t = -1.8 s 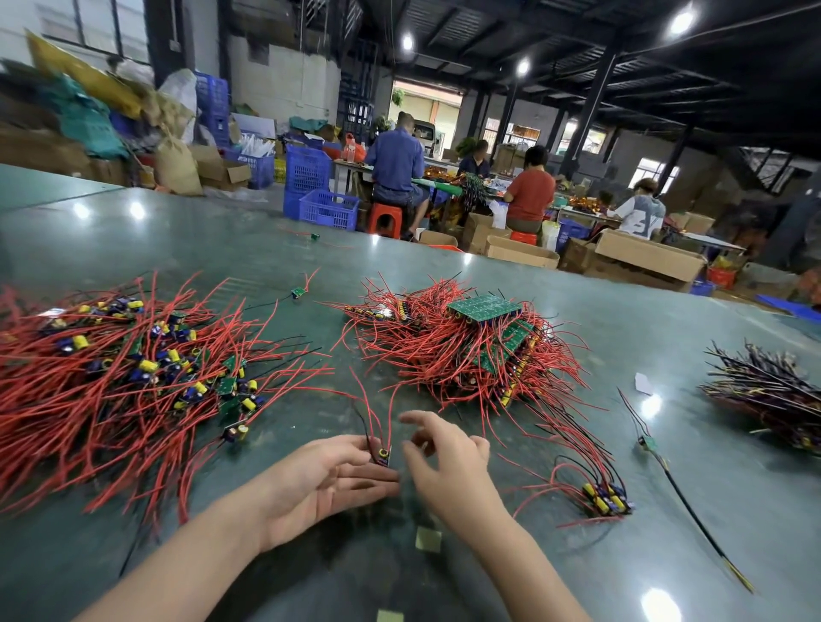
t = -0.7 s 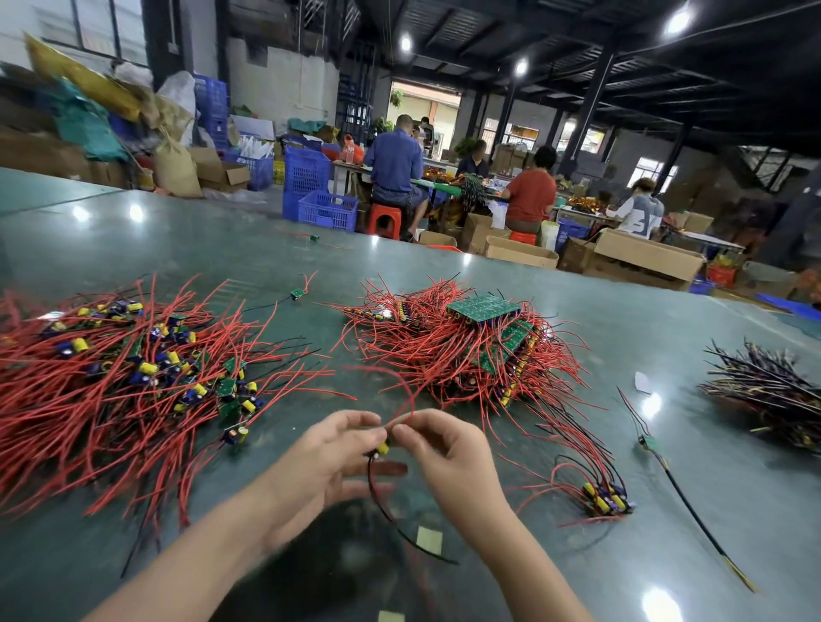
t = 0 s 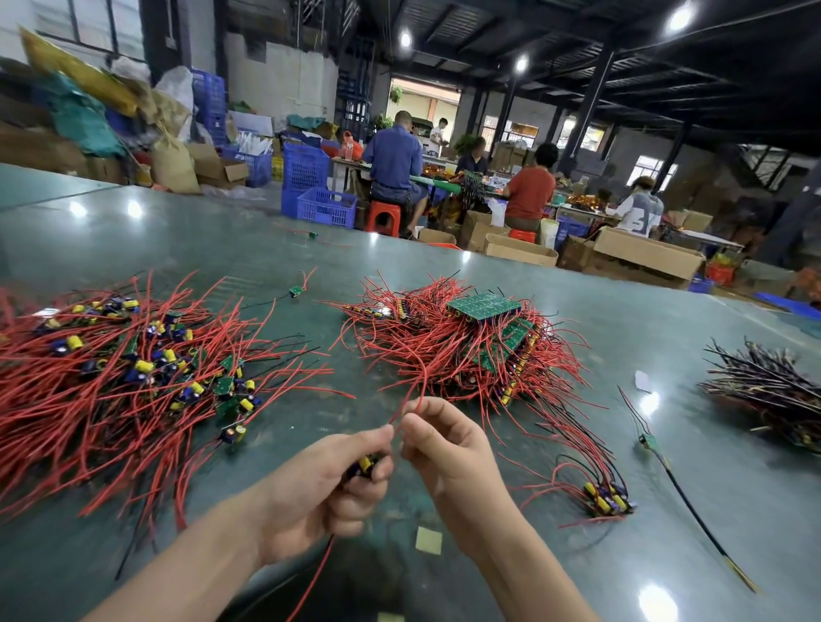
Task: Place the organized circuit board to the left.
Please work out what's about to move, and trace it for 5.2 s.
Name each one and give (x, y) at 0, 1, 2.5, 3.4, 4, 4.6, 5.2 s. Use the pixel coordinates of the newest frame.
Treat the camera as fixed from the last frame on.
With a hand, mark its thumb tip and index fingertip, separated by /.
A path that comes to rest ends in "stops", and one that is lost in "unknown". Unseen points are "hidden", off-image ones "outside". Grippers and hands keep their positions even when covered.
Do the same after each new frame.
small circuit board with red and black wires: (364, 467) (383, 502) hidden (328, 404) (414, 437) (390, 457) (385, 472)
left hand: (396, 429)/(380, 476) (418, 459)/(391, 518) (399, 450)/(376, 492) (339, 399)/(351, 369) (398, 453)/(386, 376) (405, 467)/(413, 458) (405, 441)/(405, 479)
right hand: (398, 428)/(403, 419) (417, 411)/(424, 416) (471, 389)/(463, 392) (429, 401)/(404, 427) (419, 404)/(400, 409) (396, 428)/(400, 431) (405, 416)/(404, 417)

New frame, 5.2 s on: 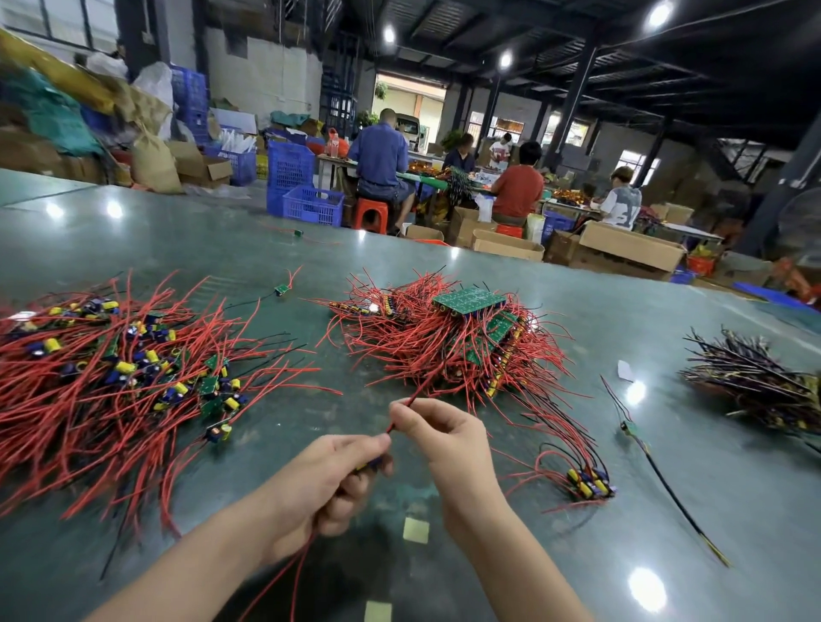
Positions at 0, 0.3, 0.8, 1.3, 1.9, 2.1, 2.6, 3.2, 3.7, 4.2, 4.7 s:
small circuit board with red and black wires: (369, 464) (356, 456) (354, 455) hidden hidden hidden (346, 470) (307, 429) hidden hidden hidden
small wired circuit board with yellow component: (594, 489) (594, 489) (594, 489) (594, 489) (594, 489) (594, 489) (594, 489) (594, 489) (594, 489) (594, 489) (506, 404)
small wired circuit board with yellow component: (584, 490) (584, 490) (584, 490) (584, 490) (584, 490) (584, 490) (584, 490) (584, 490) (584, 490) (584, 490) (498, 408)
joined pair of wired circuit boards: (581, 477) (581, 477) (581, 477) (581, 477) (581, 477) (581, 477) (581, 477) (581, 477) (581, 477) (581, 477) (484, 414)
left hand: (389, 433)/(389, 470) (381, 429)/(380, 466) (374, 422)/(366, 463) (374, 427)/(362, 468) (382, 448)/(367, 495) (383, 446)/(369, 491) (379, 456)/(352, 504) (328, 418)/(309, 401) (276, 416)/(271, 382) (342, 455)/(353, 442) (398, 476)/(408, 509)
right hand: (389, 409)/(388, 410) (386, 409)/(389, 409) (406, 396)/(400, 413) (421, 396)/(420, 398) (444, 389)/(441, 405) (450, 390)/(437, 400) (443, 395)/(439, 416) (468, 378)/(447, 383) (437, 409)/(413, 404) (607, 462)/(615, 472) (511, 385)/(512, 393)

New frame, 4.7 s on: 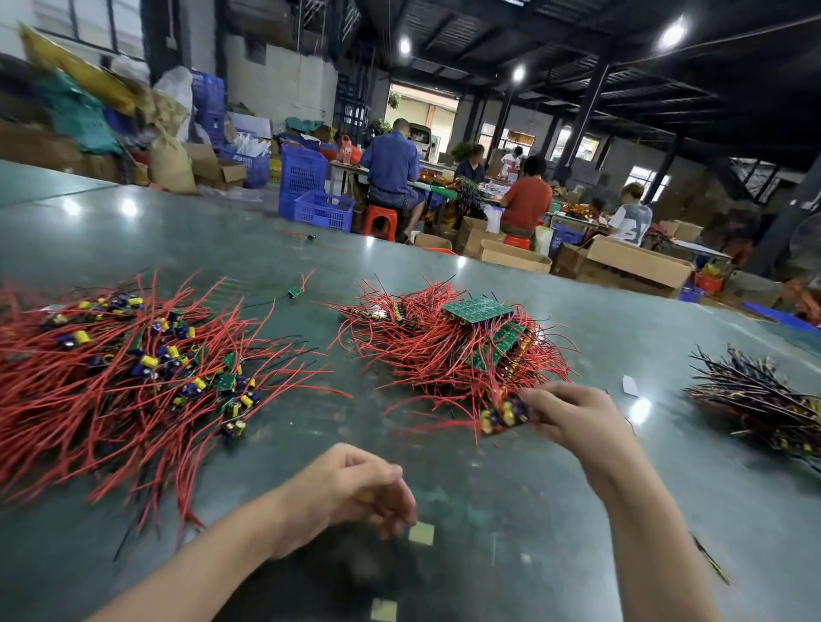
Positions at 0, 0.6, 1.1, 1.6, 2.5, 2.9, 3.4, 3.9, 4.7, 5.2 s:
small wired circuit board with yellow component: (513, 412) (362, 444) (368, 451) (374, 451) (374, 458) (369, 430) (399, 425) (394, 429) (396, 437) (414, 428)
small wired circuit board with yellow component: (505, 415) (353, 447) (359, 451) (367, 458) (366, 467) (362, 441) (390, 437) (387, 444) (391, 450) (419, 434)
joined pair of wired circuit boards: (491, 421) (362, 413) (370, 420) (373, 424) (368, 435) (351, 427) (372, 421) (367, 432) (371, 439) (348, 433)
left hand: (407, 477)/(416, 509) (358, 422)/(372, 396) (363, 425)/(370, 397) (367, 430)/(367, 413) (363, 435)/(374, 437) (349, 410)/(363, 416) (373, 436)/(371, 419) (371, 432)/(375, 425) (373, 440)/(387, 435) (348, 411)/(351, 412)
right hand: (518, 393)/(519, 402) (395, 427)/(395, 408) (374, 454)/(372, 426) (368, 456)/(365, 456) (367, 467)/(362, 462) (399, 417)/(371, 434) (387, 428)/(383, 424) (384, 429)/(384, 431) (389, 438)/(386, 436) (418, 414)/(413, 412)

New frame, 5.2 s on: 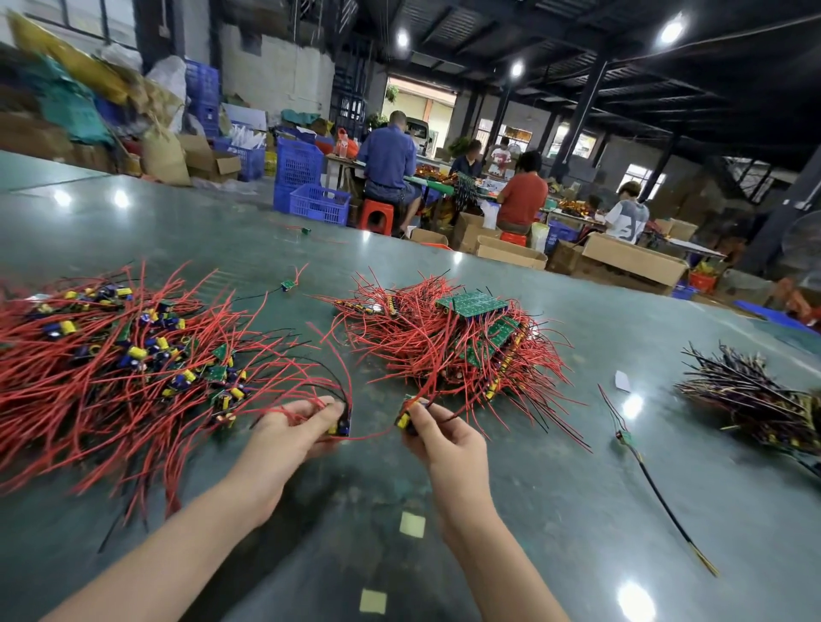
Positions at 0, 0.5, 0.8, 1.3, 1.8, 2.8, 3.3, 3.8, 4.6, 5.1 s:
small wired circuit board with yellow component: (405, 421) (401, 423) (362, 393) (377, 424) (382, 432) (387, 425) (390, 422) (393, 444) (368, 429) (353, 421)
small wired circuit board with yellow component: (410, 427) (405, 429) (369, 403) (361, 419) (364, 427) hidden hidden (358, 425) hidden hidden
joined pair of wired circuit boards: (339, 426) (379, 405) stops
left hand: (339, 404)/(342, 405) (375, 435)/(388, 430) (347, 404)/(354, 395) (358, 436)/(363, 424) (366, 435)/(378, 426) (390, 425)/(410, 429) (380, 422)/(402, 447) (393, 457)/(407, 474) (378, 418)/(379, 443) (372, 421)/(367, 446)
right hand: (410, 407)/(405, 405) (405, 409)/(414, 412) (373, 453)/(368, 393) (363, 436)/(369, 425) (374, 441)/(366, 424) unknown

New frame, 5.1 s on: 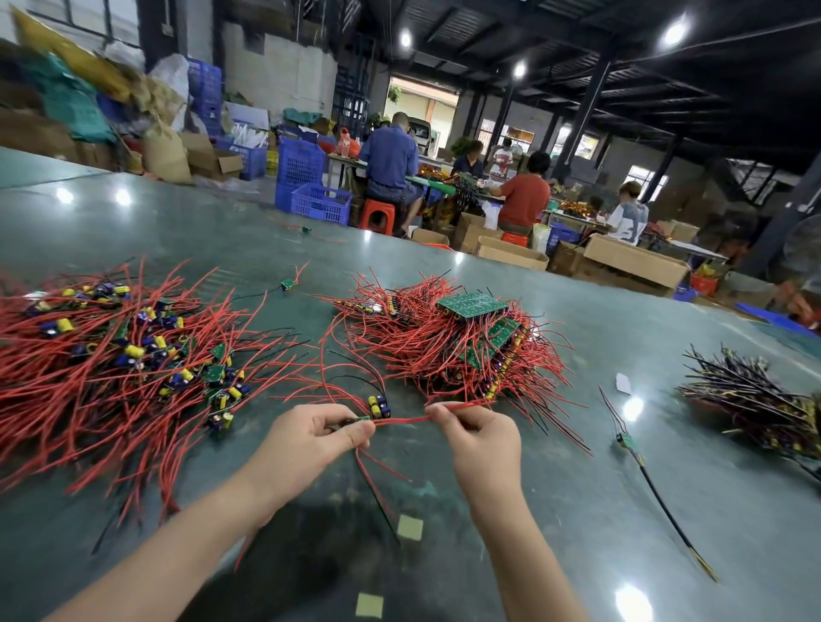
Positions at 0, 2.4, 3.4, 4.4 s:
small wired circuit board with yellow component: (351, 422) (400, 430) (443, 404) (436, 392)
left hand: (371, 421)/(366, 447) (370, 420)/(397, 399) (384, 428)/(371, 464) (339, 392)/(298, 430)
right hand: (429, 405)/(423, 411) (403, 403)/(392, 416) (454, 387)/(450, 394) (510, 379)/(502, 388)

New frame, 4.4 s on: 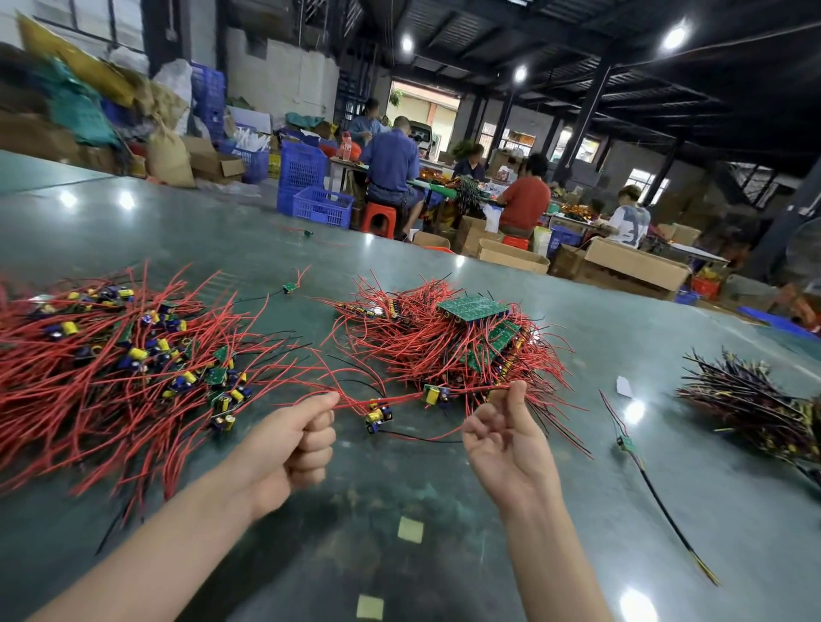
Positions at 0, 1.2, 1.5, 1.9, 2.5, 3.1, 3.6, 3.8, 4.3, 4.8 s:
small wired circuit board with yellow component: (436, 395) (382, 392) (376, 397) (373, 402) (345, 429) hidden hidden hidden hidden hidden
small wired circuit board with yellow component: (373, 422) (373, 422) (373, 422) (373, 422) (373, 422) (373, 422) (383, 437) (375, 440) (390, 426) (402, 412)
left hand: (340, 395)/(300, 432) (283, 386)/(248, 419) (286, 385)/(242, 420) (284, 387)/(248, 418) (341, 441)/(352, 429) (360, 409)/(349, 369) (391, 441)/(379, 419) (382, 447)/(375, 429) (383, 438)/(389, 432) (396, 427)/(400, 417)
right hand: (510, 382)/(502, 391) (486, 384)/(479, 393) (479, 393)/(471, 407) (486, 400)/(486, 430) (475, 375)/(443, 384) (476, 400)/(459, 392) (414, 438)/(406, 428) (397, 438)/(393, 452) (396, 432)/(387, 429) (390, 428)/(398, 399)

